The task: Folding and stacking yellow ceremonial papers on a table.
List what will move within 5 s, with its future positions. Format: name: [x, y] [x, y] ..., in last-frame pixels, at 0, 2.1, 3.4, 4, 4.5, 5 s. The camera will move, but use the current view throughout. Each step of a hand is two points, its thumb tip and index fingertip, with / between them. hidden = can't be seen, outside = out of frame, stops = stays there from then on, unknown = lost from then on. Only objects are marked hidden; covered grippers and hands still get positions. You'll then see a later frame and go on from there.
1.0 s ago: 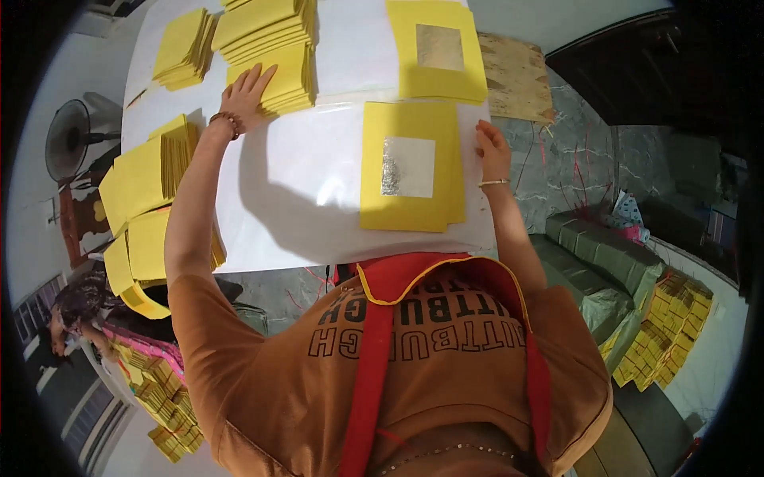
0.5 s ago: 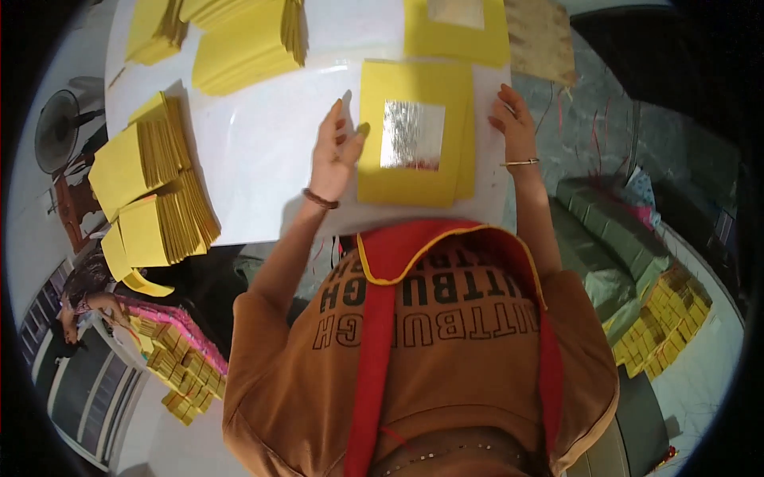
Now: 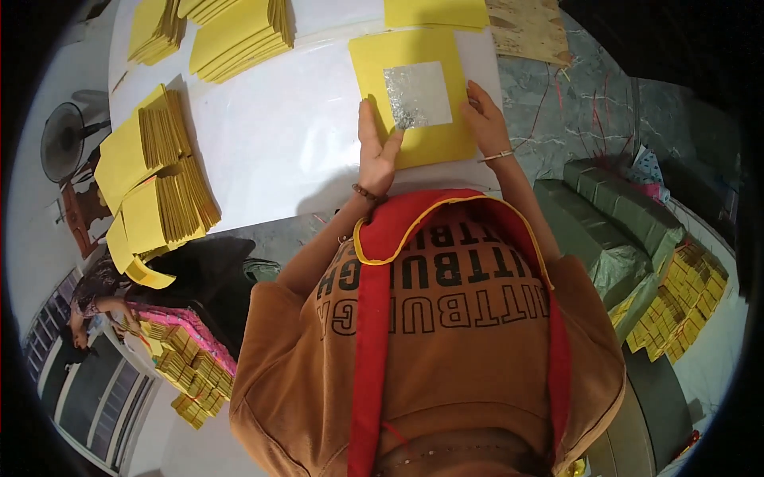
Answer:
left hand: [397, 132]/[366, 103] [411, 75]/[416, 82] [426, 83]/[421, 71] [427, 87]/[422, 72] [419, 82]/[418, 81] [433, 87]/[435, 69]
right hand: [464, 102]/[472, 85] [436, 96]/[441, 74] [405, 124]/[416, 85] [417, 131]/[426, 80] [424, 116]/[428, 83] [426, 131]/[438, 82]

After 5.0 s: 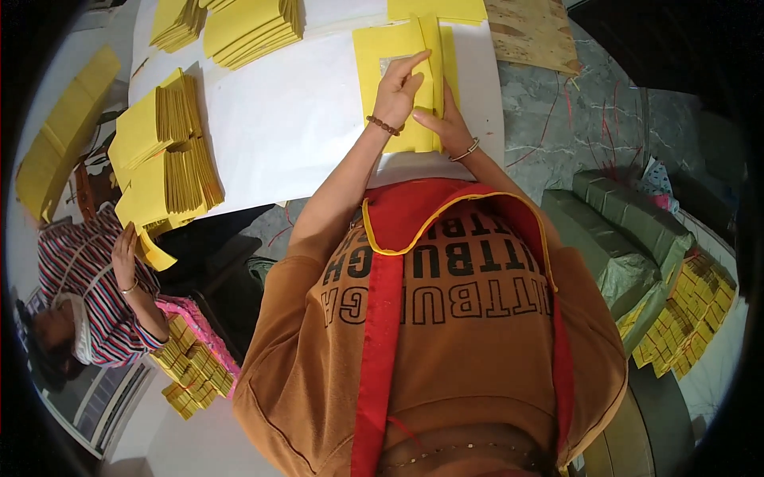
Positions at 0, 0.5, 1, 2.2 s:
left hand: [423, 75]/[425, 58] [429, 76]/[419, 58] [401, 70]/[404, 64] [418, 71]/[415, 57]
right hand: [414, 113]/[428, 70] [405, 114]/[420, 70] [417, 98]/[422, 71] [418, 97]/[423, 73]

